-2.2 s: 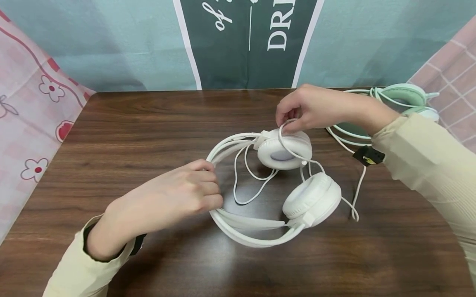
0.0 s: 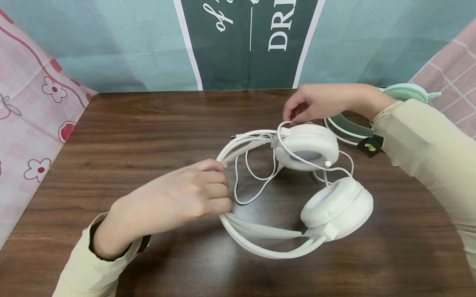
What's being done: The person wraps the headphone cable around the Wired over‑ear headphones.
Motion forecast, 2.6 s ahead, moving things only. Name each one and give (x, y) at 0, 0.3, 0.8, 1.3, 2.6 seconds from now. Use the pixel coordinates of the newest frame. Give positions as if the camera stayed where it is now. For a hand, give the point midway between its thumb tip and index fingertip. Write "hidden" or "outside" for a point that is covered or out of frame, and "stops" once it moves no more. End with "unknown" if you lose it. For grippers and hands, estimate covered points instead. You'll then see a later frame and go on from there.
white wired over-ear headphones: (297, 188) (281, 169) (261, 142) (223, 111) (216, 109)
left hand: (221, 206) (210, 191) (192, 172) (173, 153) (165, 147)
right hand: (296, 125) (314, 118) (329, 120) (347, 117) (356, 111)

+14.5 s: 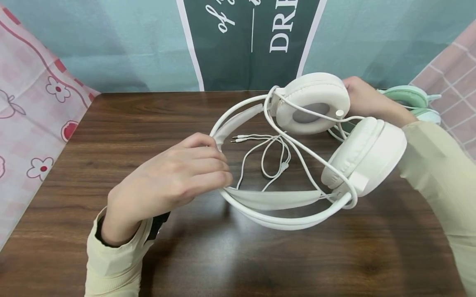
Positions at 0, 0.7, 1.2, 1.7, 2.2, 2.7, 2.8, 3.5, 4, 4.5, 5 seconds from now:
white wired over-ear headphones: (309, 150) (294, 123) (277, 104) (269, 97) (262, 96) (250, 94) (251, 94) (261, 93) (264, 91) (259, 91) (236, 92)
left hand: (230, 182) (223, 158) (223, 141) (220, 134) (216, 132) (215, 132) (215, 132) (228, 131) (233, 130) (231, 128) (213, 131)
right hand: (339, 104) (329, 123) unknown

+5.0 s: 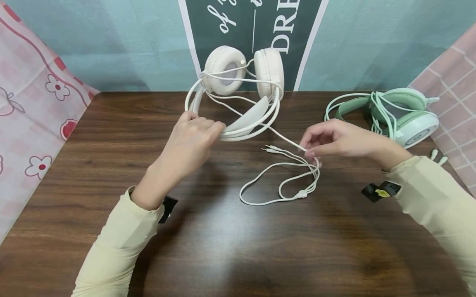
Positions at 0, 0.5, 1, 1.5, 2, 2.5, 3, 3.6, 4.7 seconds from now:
white wired over-ear headphones: (238, 93) (238, 109) (248, 122) (257, 138) (259, 141) (263, 146) (265, 146) (275, 155) (285, 168)
left hand: (215, 131) (215, 144) (221, 156) (222, 164) (214, 164) (221, 168) (222, 168) (233, 174) (233, 181)
right hand: (313, 153) (323, 137) (328, 124) (330, 136) (332, 125) (319, 121) (309, 118) (305, 124) (315, 116)

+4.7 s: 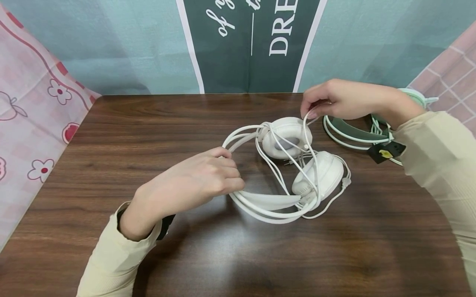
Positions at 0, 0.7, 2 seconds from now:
white wired over-ear headphones: (283, 169) (295, 177) hidden
left hand: (231, 182) (239, 189) unknown

